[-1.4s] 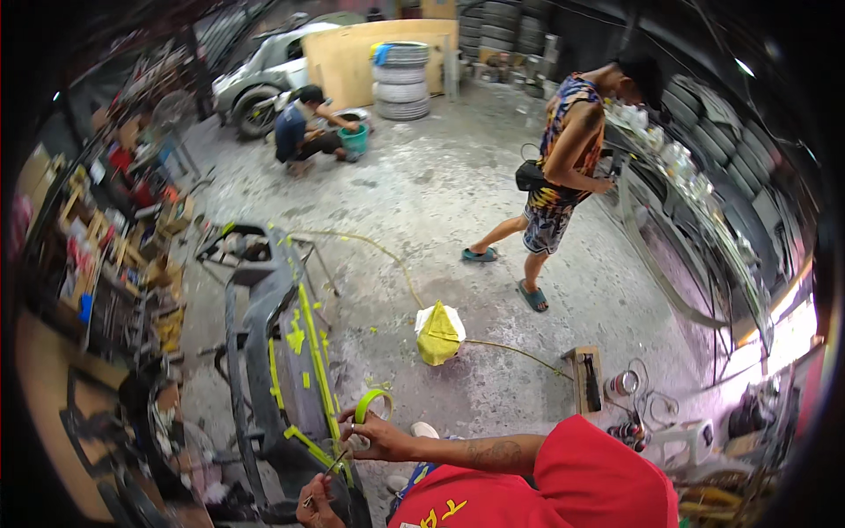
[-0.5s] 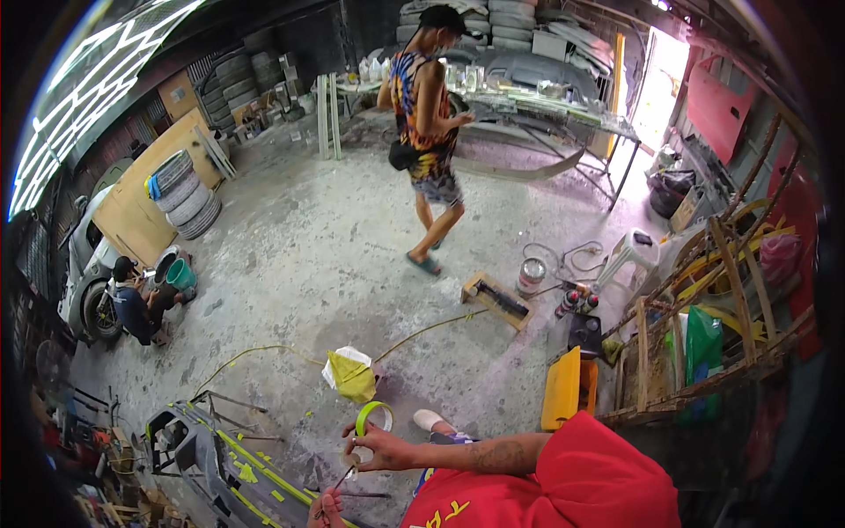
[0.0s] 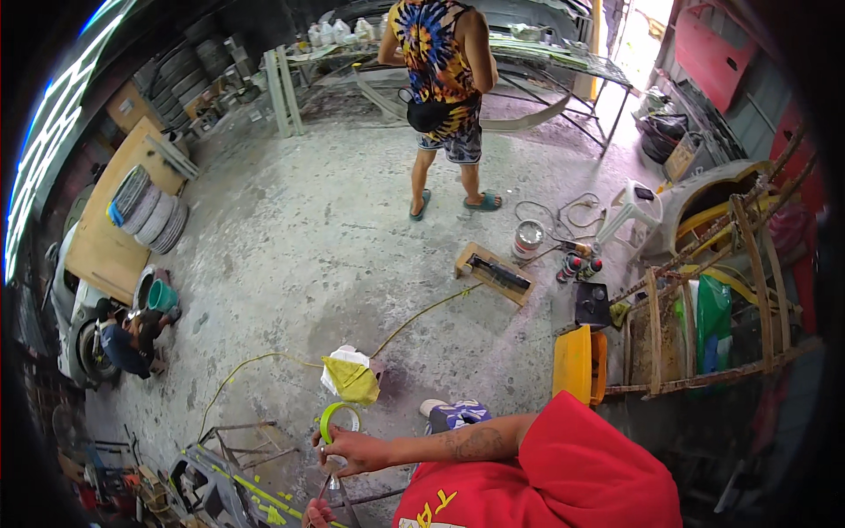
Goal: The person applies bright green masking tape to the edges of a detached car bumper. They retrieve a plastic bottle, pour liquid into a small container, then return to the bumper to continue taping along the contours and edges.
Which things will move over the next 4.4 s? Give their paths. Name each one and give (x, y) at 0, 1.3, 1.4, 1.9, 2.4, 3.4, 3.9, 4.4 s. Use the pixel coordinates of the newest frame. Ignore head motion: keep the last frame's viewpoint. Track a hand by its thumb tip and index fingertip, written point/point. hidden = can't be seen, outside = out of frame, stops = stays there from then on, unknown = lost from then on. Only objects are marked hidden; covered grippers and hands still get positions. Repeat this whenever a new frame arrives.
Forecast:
roll of bright green masking tape: (339, 422) (355, 400) (354, 397) (334, 399) (298, 433) (238, 467) (252, 466) (259, 467)
thin brush: (322, 490) (326, 466) (321, 464) (306, 483) (296, 517) outside outside outside
small clear plastic cup: (335, 463) (343, 438) (342, 438) (325, 450) (295, 479) (238, 497) (254, 495) (264, 502)
left hand: (308, 513)/(316, 503) (310, 489)/(318, 481) (314, 486)/(321, 479) (315, 495)/(317, 488) (309, 525)/(310, 515) outside outside outside
right hand: (338, 478)/(327, 462) (350, 455)/(339, 440) (352, 451)/(341, 437) (348, 453)/(330, 439) (324, 479)/(305, 467) (260, 492)/(248, 490) (272, 488)/(264, 488) (278, 488)/(267, 488)

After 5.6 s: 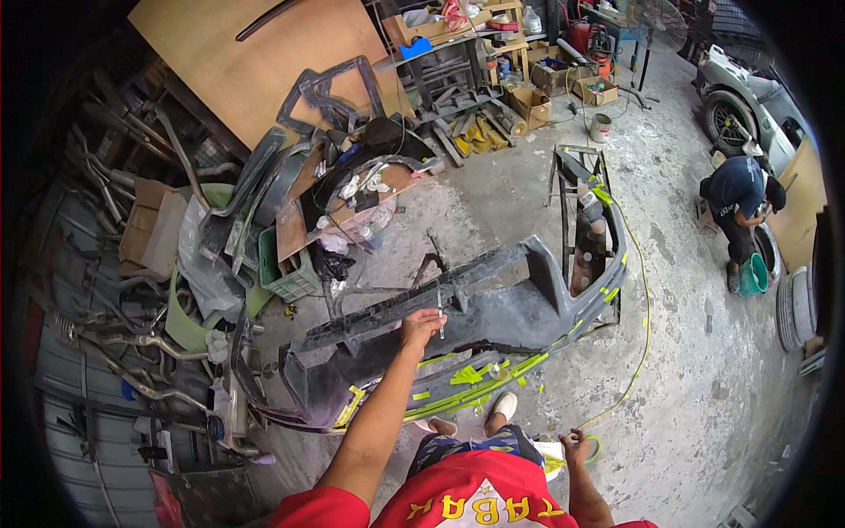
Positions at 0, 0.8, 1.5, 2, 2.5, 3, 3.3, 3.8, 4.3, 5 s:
roll of bright green masking tape: (589, 449) (586, 447) (583, 438) (519, 418) (398, 456) (286, 469) (240, 464) (214, 427) (190, 402) (195, 367)
thin brush: (440, 312) (452, 298) stops
left hand: (447, 319)/(439, 313) (457, 314)/(450, 308) (405, 364)/(406, 365) (413, 512)/(416, 517) (379, 527)/outside (342, 523)/(346, 522) (262, 484)/(257, 481) (216, 427)/(212, 419) (178, 400)/(176, 395) (188, 371)/(187, 367)
right hand: (558, 438)/(572, 431) (559, 435)/(572, 429) (552, 435)/(561, 428) (510, 423)/(516, 419) (400, 464)/(405, 455) (291, 476)/(282, 474) (247, 470)/(248, 474) (214, 436)/(213, 425) (189, 416)/(191, 412) (192, 381)/(195, 374)

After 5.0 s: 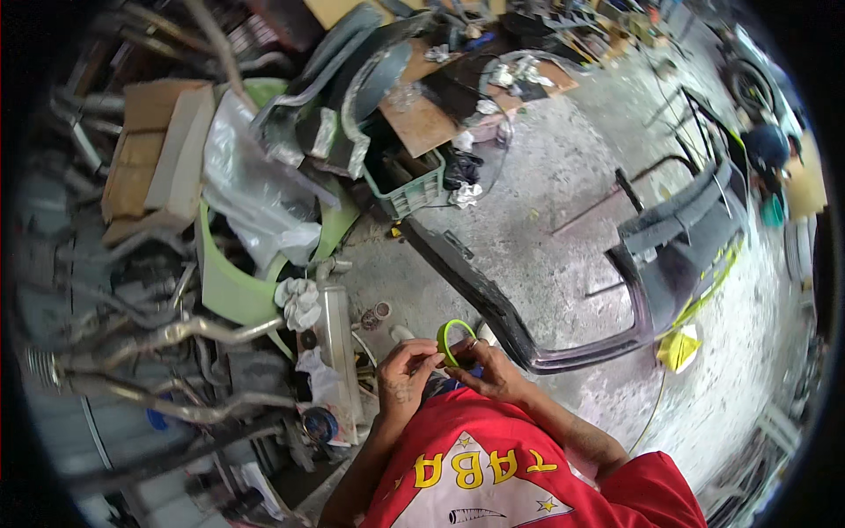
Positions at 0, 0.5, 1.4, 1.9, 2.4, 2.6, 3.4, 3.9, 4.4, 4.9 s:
roll of bright green masking tape: (457, 342) (475, 340) (455, 368) (460, 372) (458, 379) (460, 383) (430, 441) (540, 506) (653, 326) (665, 299)
short strip of green masking tape: hidden hidden hidden hidden (445, 367) (443, 367) (400, 419) (342, 199) (374, 307) (344, 372)
left hand: (437, 358)/(432, 351) (447, 340)/(444, 333) (436, 351)/(441, 344) (439, 343)/(439, 341) (439, 358)/(438, 353) (436, 352)/(432, 351) (386, 399)/(385, 394) (324, 187)/(319, 191) (365, 301)/(357, 300) (337, 366)/(330, 368)
right hand: (452, 375)/(453, 358) (450, 360)/(459, 350) (433, 375)/(447, 370) (436, 374)/(452, 369) (444, 378)/(454, 384) (442, 378)/(453, 382) (406, 451)/(413, 455) (526, 498)/(534, 498) (633, 333)/(638, 329) (651, 310)/(652, 306)

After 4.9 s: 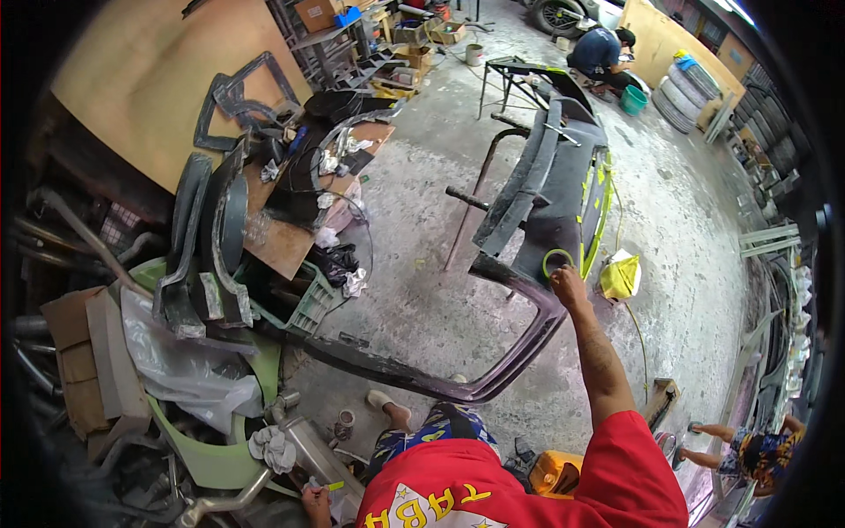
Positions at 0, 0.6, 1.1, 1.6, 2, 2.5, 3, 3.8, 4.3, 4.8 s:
short strip of green masking tape: (333, 487) (336, 442) (351, 425) (388, 420) (394, 398) (392, 397) (389, 385) (400, 379) stops
left hand: (324, 485)/(319, 490) (325, 445)/(320, 447) (341, 424)/(337, 425) (372, 419)/(371, 415) (382, 400)/(381, 393) (379, 404)/(370, 380) (378, 390)/(374, 385) (391, 383)/(387, 377) stops
right hand: (552, 281)/(552, 277) (559, 305)/(564, 284) (422, 446)/(430, 433) (396, 429)/(402, 419) (409, 408)/(410, 403) (405, 408)/(406, 403) (428, 401)/(443, 388) (412, 388)/(437, 365) (412, 383)/(437, 364) (413, 380)/(440, 365)

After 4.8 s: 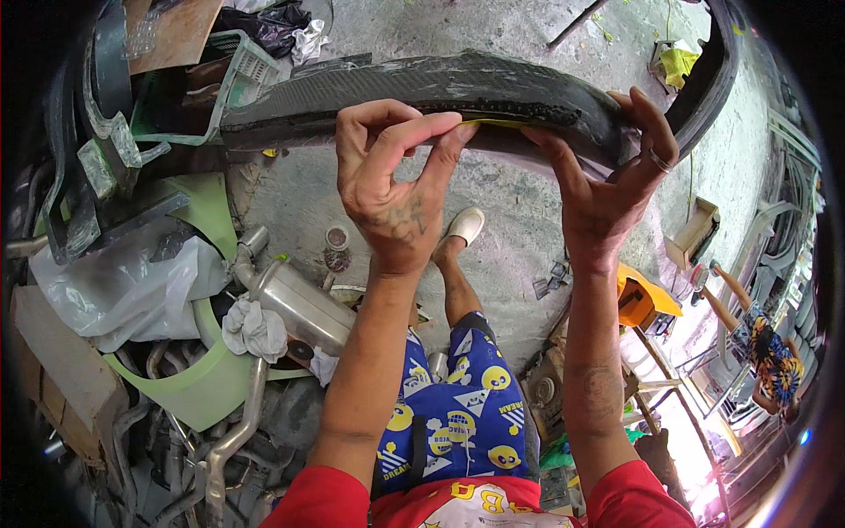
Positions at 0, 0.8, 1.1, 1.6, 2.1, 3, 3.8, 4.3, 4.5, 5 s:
short strip of green masking tape: (496, 123) (488, 130) (480, 125) (485, 128) (479, 154) (423, 151) (503, 143) (498, 134) stops
left hand: (469, 135)/(451, 117) (461, 141)/(451, 121) (450, 133)/(414, 135) (465, 141)/(440, 104) (435, 176)/(420, 166) (384, 171)/(371, 160) (468, 148)/(450, 133) (472, 144)/(454, 129) (470, 141)/(454, 125) (466, 139)/(452, 126)
right hand: (528, 139)/(629, 98) (529, 144)/(628, 107) (527, 145)/(630, 107) (526, 149)/(632, 110) (531, 162)/(633, 110) (521, 227)/(597, 184) (532, 165)/(545, 161) (536, 153)/(554, 150) (535, 156)/(556, 157) (527, 152)/(620, 103)

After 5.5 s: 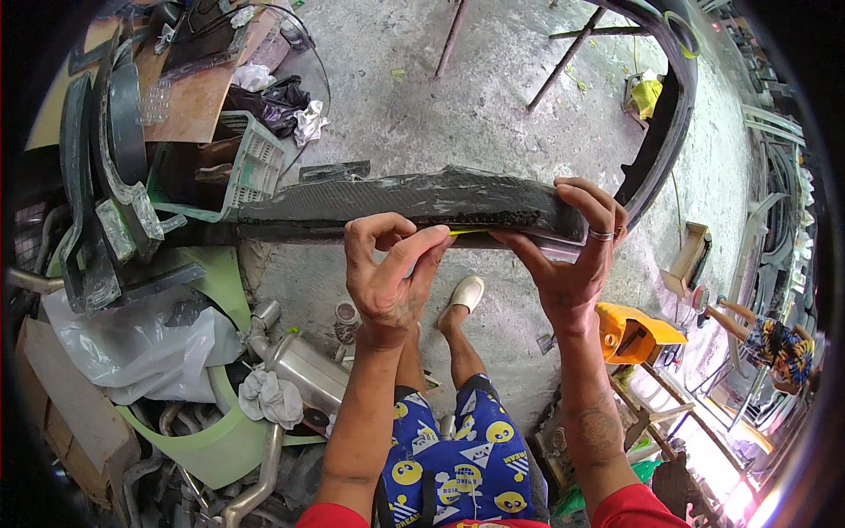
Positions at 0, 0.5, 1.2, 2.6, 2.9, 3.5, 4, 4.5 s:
left hand: (446, 243)/(441, 226) (443, 248)/(440, 232) (442, 246)/(442, 230) (441, 237)/(406, 212) (439, 233)/(406, 208) (426, 229)/(398, 205) (418, 258)/(429, 233) (413, 259)/(426, 238)
right hand: (506, 235)/(563, 187) (508, 260)/(550, 223) (491, 276)/(487, 235) (473, 298)/(466, 255) (465, 328)/(463, 289) (455, 355)/(457, 324) (504, 384)/(510, 377) (482, 360)/(485, 348)

